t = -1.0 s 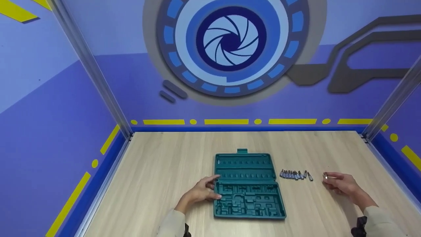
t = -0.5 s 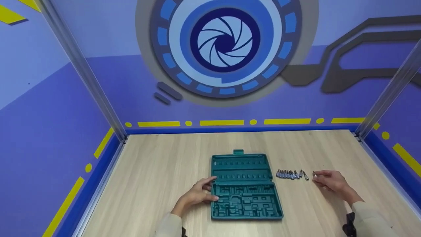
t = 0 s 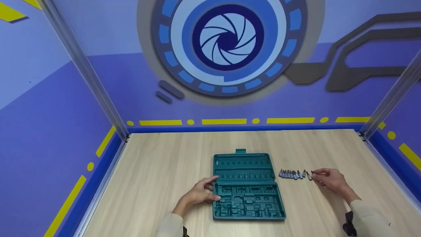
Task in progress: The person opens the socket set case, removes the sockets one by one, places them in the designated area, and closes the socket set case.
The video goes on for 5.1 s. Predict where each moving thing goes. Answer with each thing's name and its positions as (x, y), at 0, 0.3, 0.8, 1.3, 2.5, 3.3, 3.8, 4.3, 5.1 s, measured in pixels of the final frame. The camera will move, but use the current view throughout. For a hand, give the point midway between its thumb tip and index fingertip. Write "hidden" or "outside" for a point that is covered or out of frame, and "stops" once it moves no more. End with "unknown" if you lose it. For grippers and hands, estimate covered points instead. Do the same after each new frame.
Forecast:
right hand: (315, 176) (315, 177) (317, 178) (319, 175) (266, 162) (224, 164) (217, 164) stops

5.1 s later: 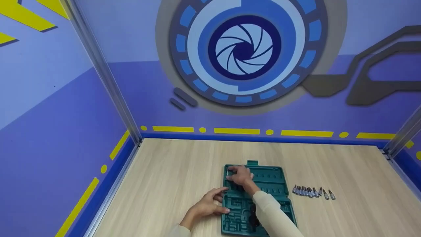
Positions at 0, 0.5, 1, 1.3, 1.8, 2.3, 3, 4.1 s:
silver bit socket: (228, 173) (228, 173) (230, 174) (247, 178) (285, 181) (319, 187) (338, 193) (337, 194)
right hand: (230, 174) (229, 174) (233, 174) (248, 177) (286, 179) (318, 190) (339, 194) (338, 196)

